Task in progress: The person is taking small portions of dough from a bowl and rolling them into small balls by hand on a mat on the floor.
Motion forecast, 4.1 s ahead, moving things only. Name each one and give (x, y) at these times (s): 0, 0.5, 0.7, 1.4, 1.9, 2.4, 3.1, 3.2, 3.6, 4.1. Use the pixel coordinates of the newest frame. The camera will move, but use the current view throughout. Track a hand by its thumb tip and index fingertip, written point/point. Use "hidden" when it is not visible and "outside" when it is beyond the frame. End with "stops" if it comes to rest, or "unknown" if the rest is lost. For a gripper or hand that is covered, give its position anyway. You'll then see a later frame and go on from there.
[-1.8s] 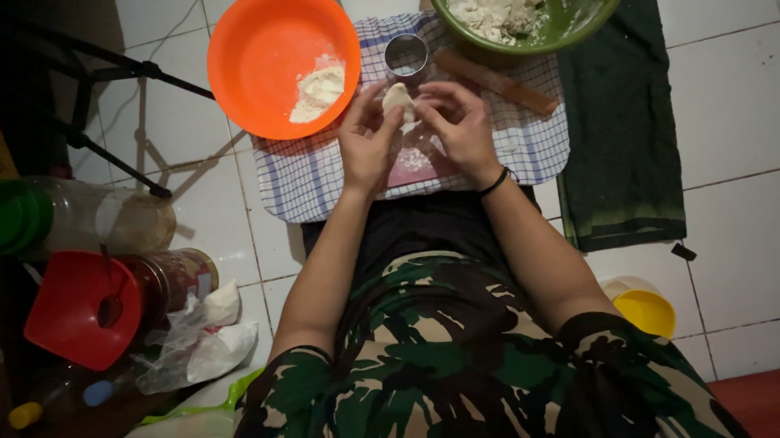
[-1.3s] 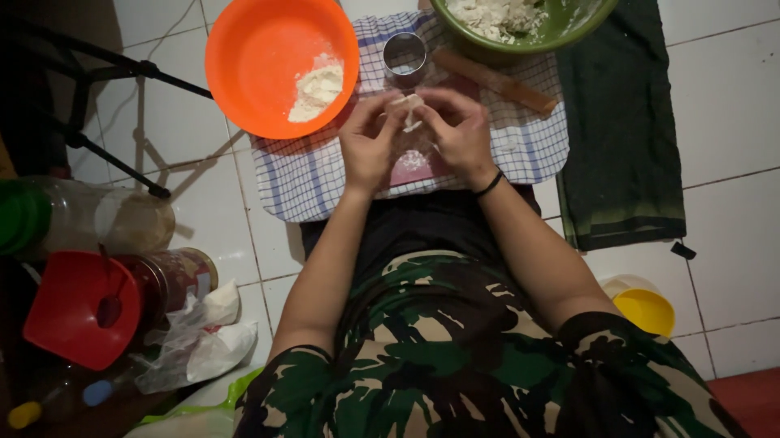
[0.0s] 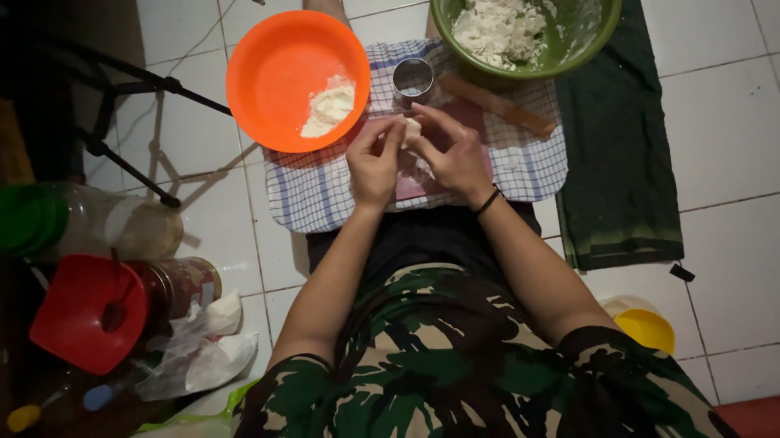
left hand: (403, 125)/(403, 118) (409, 132)/(405, 125) (407, 129)/(402, 122) (400, 134)/(396, 128) (412, 137)/(405, 122) (406, 132)/(400, 120) (398, 129)/(395, 120) (398, 127)/(390, 115) (404, 133)/(397, 119) (409, 140)/(403, 115)
right hand: (405, 142)/(412, 109) (408, 141)/(404, 129) (408, 142)/(405, 127) (404, 143)/(404, 126) (415, 136)/(418, 127) (396, 153)/(402, 117) (402, 150)/(406, 121) stops

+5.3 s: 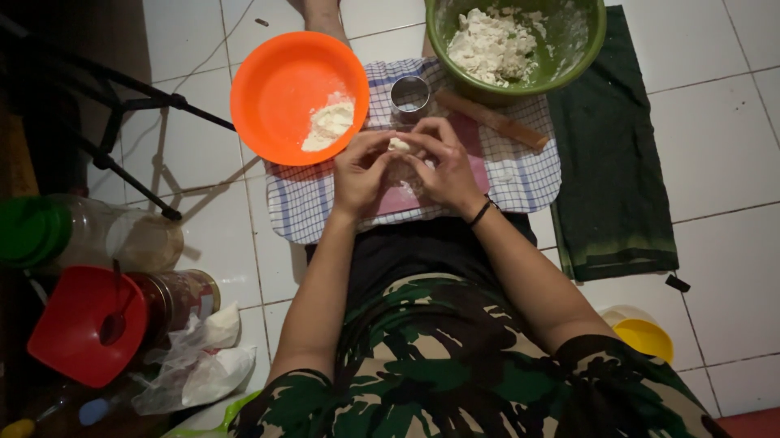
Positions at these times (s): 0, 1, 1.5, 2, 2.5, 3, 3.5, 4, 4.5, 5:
left hand: (404, 153)/(397, 132) (406, 148)/(407, 133) (414, 158)/(410, 146) (408, 150)/(406, 140) (403, 146)/(403, 140) (411, 153)/(405, 137) (413, 154)/(405, 143) (411, 157)/(409, 138) (401, 141)/(399, 129) (402, 144)/(400, 137)
right hand: (401, 158)/(398, 137) (401, 153)/(401, 138) (408, 154)/(409, 145) (411, 151)/(414, 127) (396, 164)/(402, 135) (409, 154)/(410, 144) (413, 159)/(412, 150) (411, 150)/(412, 137) stops

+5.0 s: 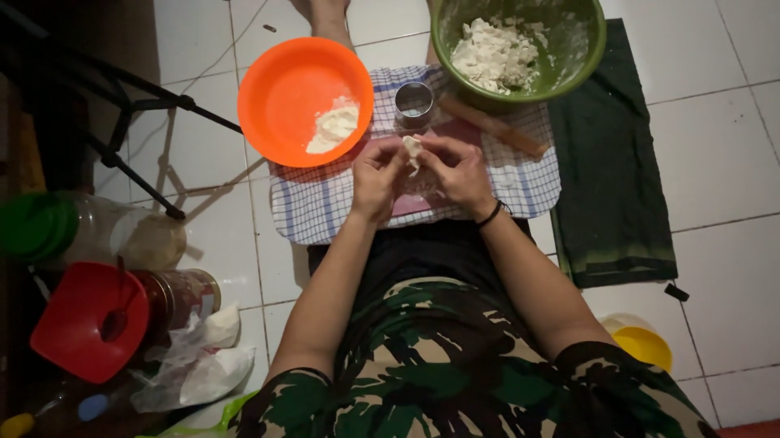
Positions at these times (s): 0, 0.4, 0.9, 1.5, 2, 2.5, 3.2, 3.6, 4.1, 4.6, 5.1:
right hand: (411, 154)/(413, 139) (409, 156)/(413, 132) (414, 148)/(417, 132) (417, 150)/(418, 142) (421, 149)/(420, 137) (415, 154)/(414, 145) (415, 154)/(416, 143) (418, 149)/(417, 138) (416, 151)/(416, 137) (419, 145)/(425, 123) (416, 150)/(415, 145)

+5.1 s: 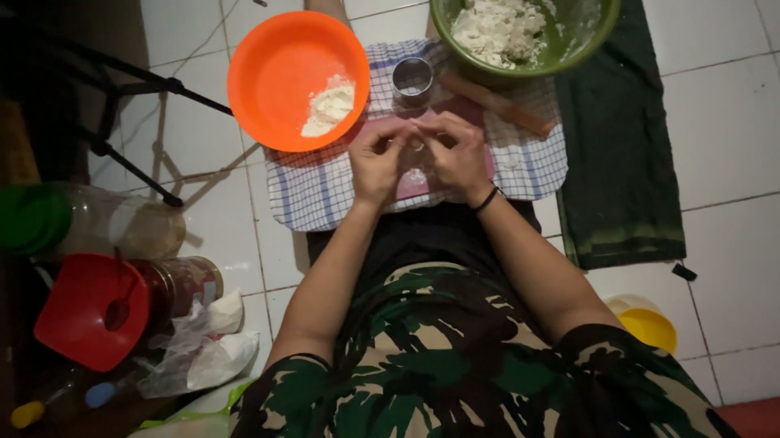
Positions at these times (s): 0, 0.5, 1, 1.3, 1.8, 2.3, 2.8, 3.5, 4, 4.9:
small piece of white dough: (413, 134) (404, 127) (411, 126) (409, 124) (398, 124) (397, 123) (399, 121) (411, 122) (402, 127) (414, 125)
left hand: (413, 128)/(412, 127) (408, 124)/(406, 115) (411, 128)/(405, 111) (415, 125)/(410, 117) (408, 125)/(396, 111) (397, 118)/(390, 109) (401, 119)/(395, 106) (402, 120)/(397, 116) (396, 122)/(388, 114) (413, 124)/(406, 110)
right hand: (413, 134)/(412, 128) (405, 141)/(404, 118) (415, 131)/(412, 113) (409, 136)/(407, 126) (409, 132)/(408, 118) (402, 137)/(399, 110) (403, 136)/(402, 110) (418, 124)/(417, 110) (401, 136)/(402, 124) (411, 133)/(412, 107)

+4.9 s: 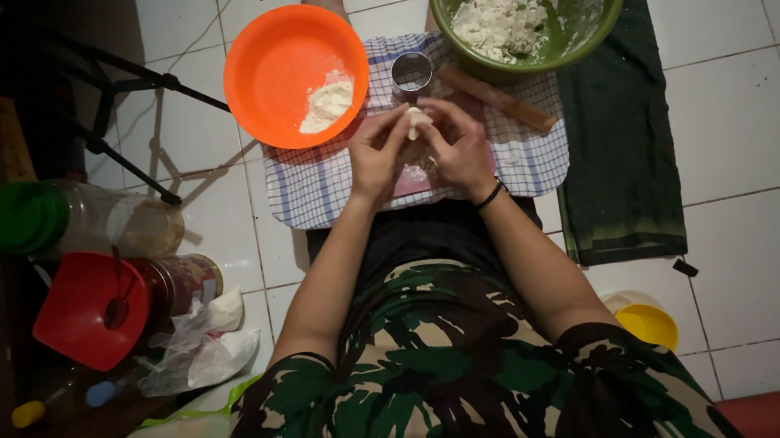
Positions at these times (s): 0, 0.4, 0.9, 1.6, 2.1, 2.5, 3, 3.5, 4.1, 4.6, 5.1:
small piece of white dough: (416, 120) (410, 122) (404, 119) (406, 121) (402, 121) (412, 125) (399, 116) (408, 119) stops
left hand: (415, 119)/(408, 105) (414, 125)/(407, 115) (409, 122)/(401, 106) (406, 120)/(403, 107) (394, 117)/(391, 105) (413, 123)/(406, 112) (400, 118)/(398, 109) (412, 122)/(403, 106) (405, 119)/(403, 113) (397, 116)/(396, 101) (401, 120)/(403, 110)

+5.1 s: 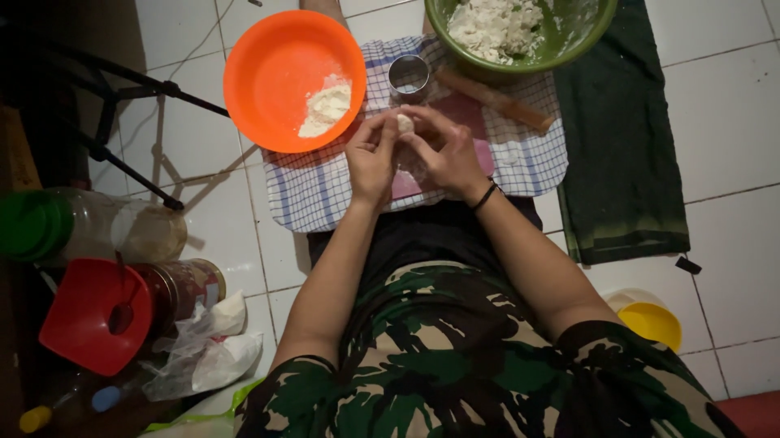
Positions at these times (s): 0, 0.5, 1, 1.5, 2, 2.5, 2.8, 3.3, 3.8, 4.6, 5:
right hand: (398, 139)/(399, 109) (408, 134)/(407, 116) (406, 133)/(403, 109) (408, 132)/(407, 108) (399, 140)/(399, 102) (396, 143)/(394, 102) (414, 129)/(406, 104) (405, 139)/(404, 121) (407, 135)/(410, 116) (403, 138)/(405, 106) (403, 143)/(403, 117)

